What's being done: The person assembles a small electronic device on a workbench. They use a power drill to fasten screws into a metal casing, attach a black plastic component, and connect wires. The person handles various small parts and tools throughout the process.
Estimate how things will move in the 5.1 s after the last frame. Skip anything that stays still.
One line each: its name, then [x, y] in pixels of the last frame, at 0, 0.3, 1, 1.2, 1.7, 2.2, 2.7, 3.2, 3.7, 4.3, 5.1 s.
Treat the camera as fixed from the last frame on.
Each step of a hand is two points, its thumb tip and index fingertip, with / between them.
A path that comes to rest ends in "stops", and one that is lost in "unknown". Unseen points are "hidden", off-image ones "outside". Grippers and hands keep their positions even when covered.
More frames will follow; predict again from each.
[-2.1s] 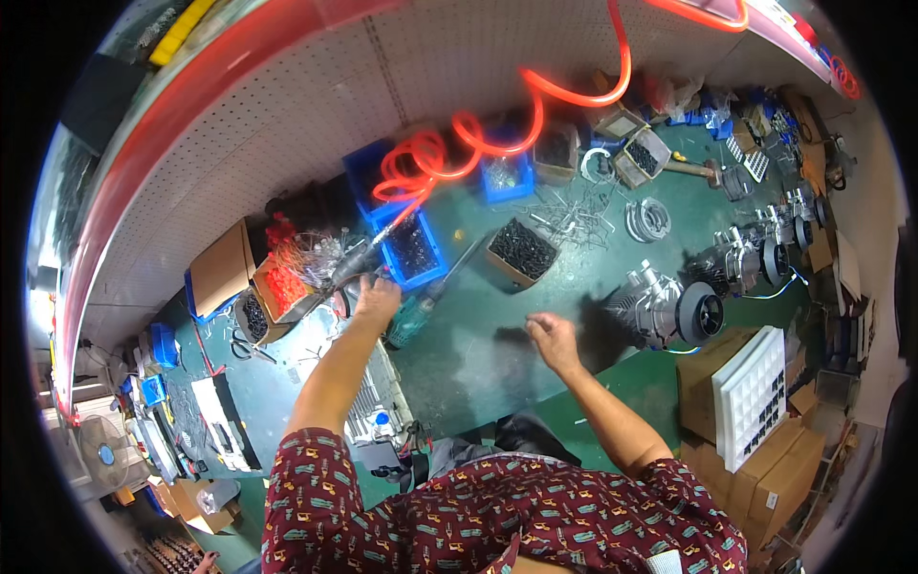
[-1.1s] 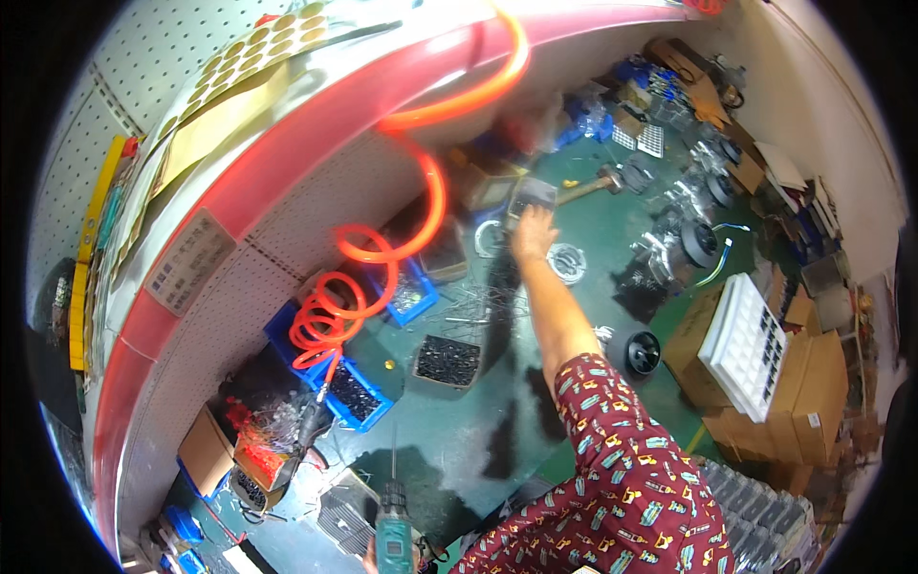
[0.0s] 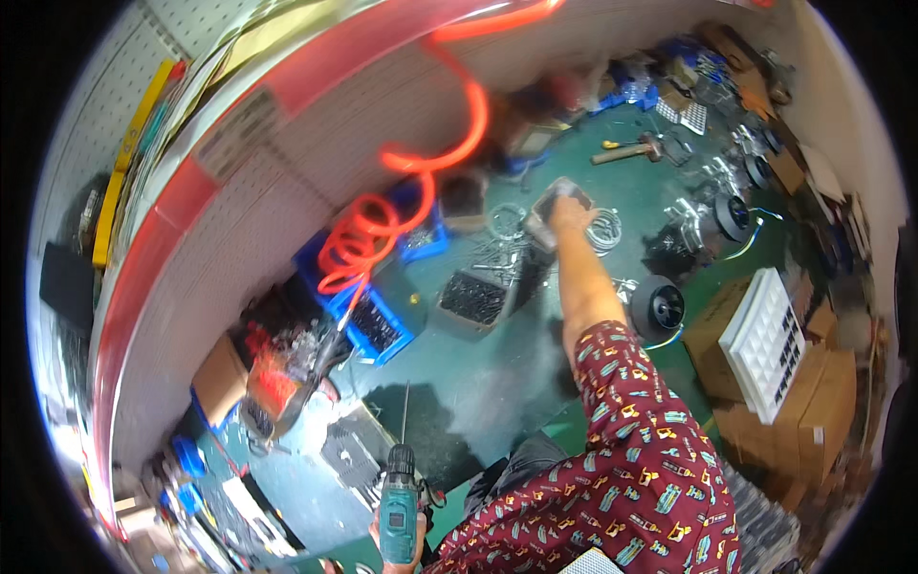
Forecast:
teal cordless drill: [399, 509] [412, 519] [412, 541] [390, 548] outside outside [341, 566] [345, 564] [347, 561] [333, 545] [471, 428]
small taped box of black screws: [556, 211] [577, 213] [563, 214] stops
left hand: [421, 516]/[408, 508] [430, 525]/[411, 511] [428, 546]/[411, 539] [408, 554]/[404, 551] outside/[378, 573] outside outside/[348, 573] outside/[338, 570] outside/[338, 569] [348, 567]/[334, 548] [407, 482]/[359, 460]
right hand: [560, 214]/[561, 209] [577, 212]/[579, 203] [572, 193]/[576, 188] [504, 211]/[505, 202] [402, 487]/[399, 487] [405, 515]/[401, 510] [398, 490]/[386, 489] [401, 490]/[390, 476] [402, 493]/[392, 477] [415, 509]/[389, 483] [461, 465]/[454, 439]

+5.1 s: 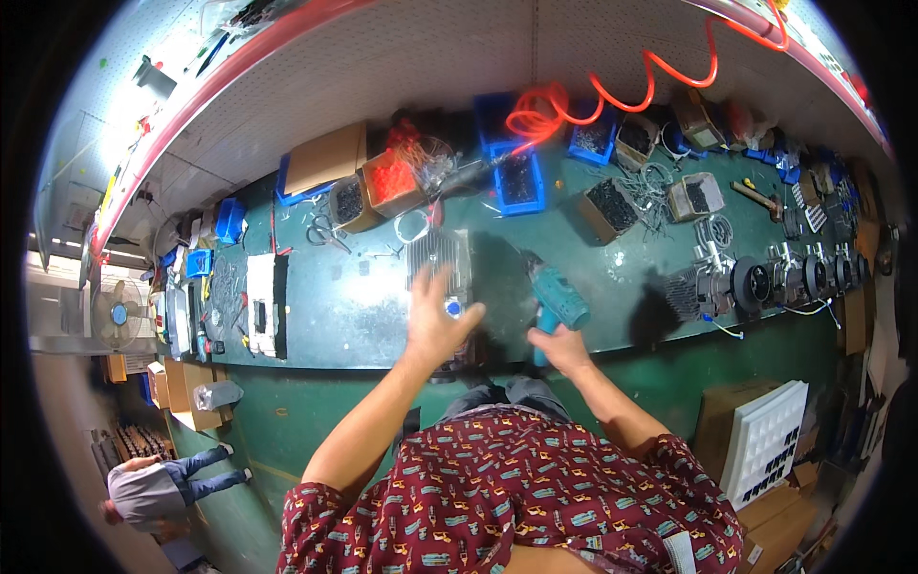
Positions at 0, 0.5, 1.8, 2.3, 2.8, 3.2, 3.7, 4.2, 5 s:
teal cordless drill: [556, 301] [537, 319] [549, 318] [549, 318] [549, 318] [538, 318] [634, 303] [720, 282] [720, 282]
finned metal motor with black fan: [436, 287] [433, 287] [284, 258] [280, 261] stops
finned metal motor with black fan: [720, 287] [720, 287] [720, 287] [720, 287] [720, 287] [720, 287] [720, 287] [712, 288] [676, 311]
white foam cradle: hidden hidden [458, 299] [458, 299] [456, 298] [468, 291] [497, 291] [517, 285] [517, 285]
left hand: [478, 313]/[447, 267] [447, 289]/[393, 262] [308, 275]/[313, 245] [318, 272]/[321, 248] [438, 313]/[435, 315] [452, 306]/[453, 312] [479, 302]/[482, 313] [638, 256]/[630, 223] [630, 344]/[643, 304]
right hand: [529, 329]/[535, 303] [552, 342]/[556, 306] [539, 424]/[554, 419] [539, 405]/[551, 398] [550, 381]/[570, 360] [554, 341]/[560, 312] [610, 329]/[615, 305] [716, 321]/[681, 307] [676, 320]/[663, 318]

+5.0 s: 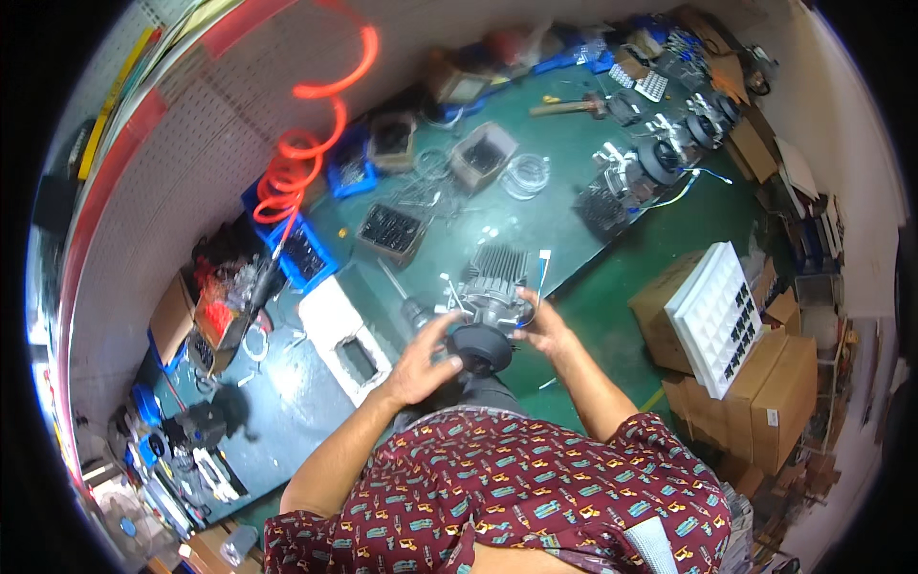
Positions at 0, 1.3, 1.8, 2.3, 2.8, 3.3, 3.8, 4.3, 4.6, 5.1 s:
teal cordless drill: [419, 319] [422, 343] [438, 333] stops
finned metal motor with black fan: [489, 304] [340, 355] stops
thin translucent tube: hidden hidden hidden [237, 353] [245, 393] [280, 337] [298, 332] [300, 337] [294, 341] [290, 349]
left hand: [457, 362]/[455, 313] [296, 339]/[288, 327] [240, 305]/[247, 303] [246, 371]/[247, 359] [250, 427]/[247, 411] [278, 382]/[279, 364] [294, 373]/[293, 358] [298, 386]/[300, 371] [295, 390]/[298, 371] [286, 391]/[290, 371]
right hand: [518, 293]/[509, 294] [393, 343]/[408, 308] [494, 384]/[503, 365] [439, 312]/[442, 301] [449, 229]/[460, 221] [459, 180]/[456, 174] [458, 192]/[456, 182] [442, 198]/[441, 193] [462, 165]/[463, 163] [452, 162]/[456, 159]

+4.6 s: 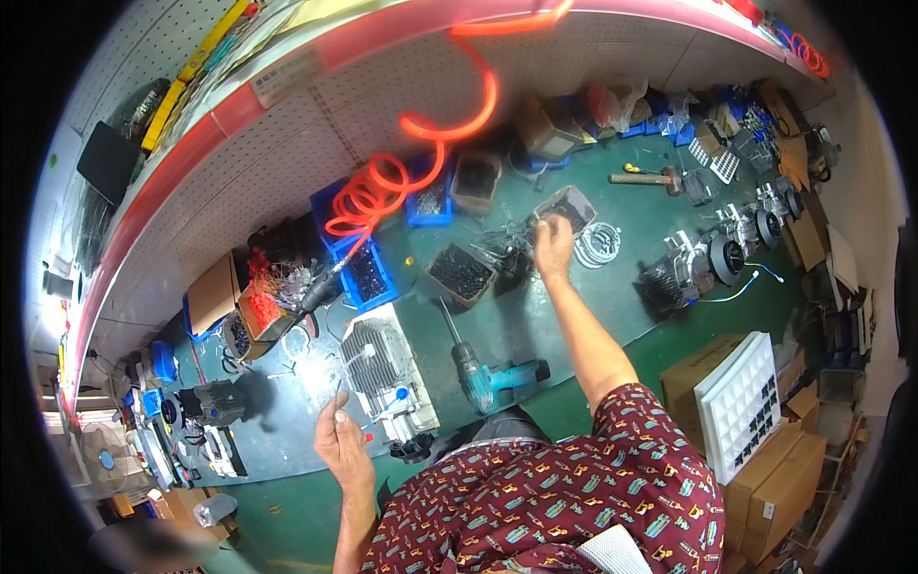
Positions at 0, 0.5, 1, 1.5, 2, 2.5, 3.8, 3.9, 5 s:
thin translucent tube: [349, 366] [342, 373] [339, 359] [355, 358] [345, 343] [374, 354] stops
left hand: [339, 413]/[345, 395] [330, 412]/[337, 393] [331, 408]/[336, 387] [339, 408]/[343, 385] [351, 366]/[347, 361] [380, 368]/[377, 376] [384, 373]/[380, 358] stops
right hand: [542, 223]/[543, 222] [532, 217]/[536, 215] [525, 208]/[525, 203] [389, 318]/[386, 323] [358, 337]/[356, 334] [374, 333]/[376, 319] [390, 322]/[383, 310] [390, 324]/[381, 311] [370, 312]/[372, 312]

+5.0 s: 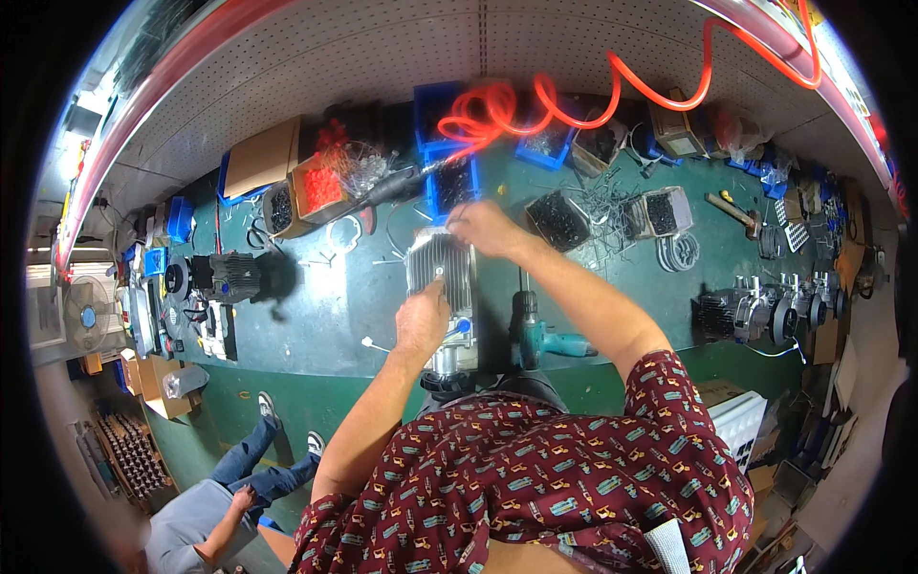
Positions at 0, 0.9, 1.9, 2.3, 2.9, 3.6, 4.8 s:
left hand: [442, 301]/[439, 281] [444, 301]/[442, 287] [451, 323]/[443, 317] [448, 330]/[439, 315] [443, 340]/[440, 319] [446, 345]/[444, 328] [451, 353]/[454, 330]
right hand: [452, 228]/[451, 229] [447, 269]/[434, 268] [447, 272]/[436, 266] [446, 307]/[440, 292] [455, 310]/[471, 260] [452, 314]/[481, 260] [479, 295]/[492, 274]

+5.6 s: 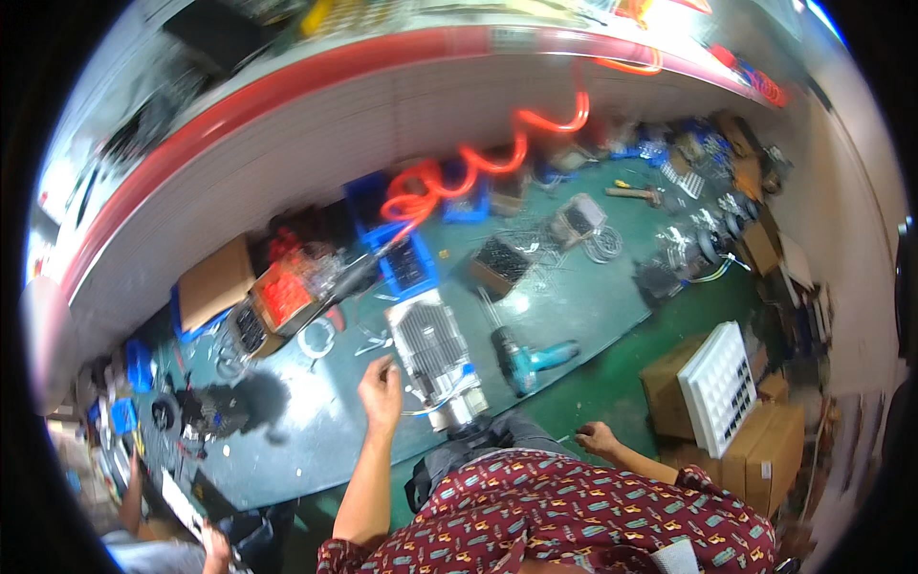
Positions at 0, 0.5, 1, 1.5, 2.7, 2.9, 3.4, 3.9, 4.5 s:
black plastic component with wires: hidden hidden hidden hidden [725, 435] [744, 403] [738, 339] [678, 331] [632, 357]
left hand: [393, 368]/[390, 358] [377, 378]/[375, 367] [449, 332]/[447, 311] [579, 380]/[585, 367] [622, 366]/[618, 361] [680, 358]/[675, 355] [741, 356]/[736, 326] [682, 357]/[673, 331] [629, 368]/[619, 367]
right hand: [575, 437]/[576, 435] [555, 409]/[554, 405] [581, 401]/[581, 398] [548, 517]/[547, 520] [726, 429]/[723, 434] [739, 406]/[743, 409] [734, 358]/[742, 348] [688, 326]/[682, 318] [641, 371]/[632, 355]

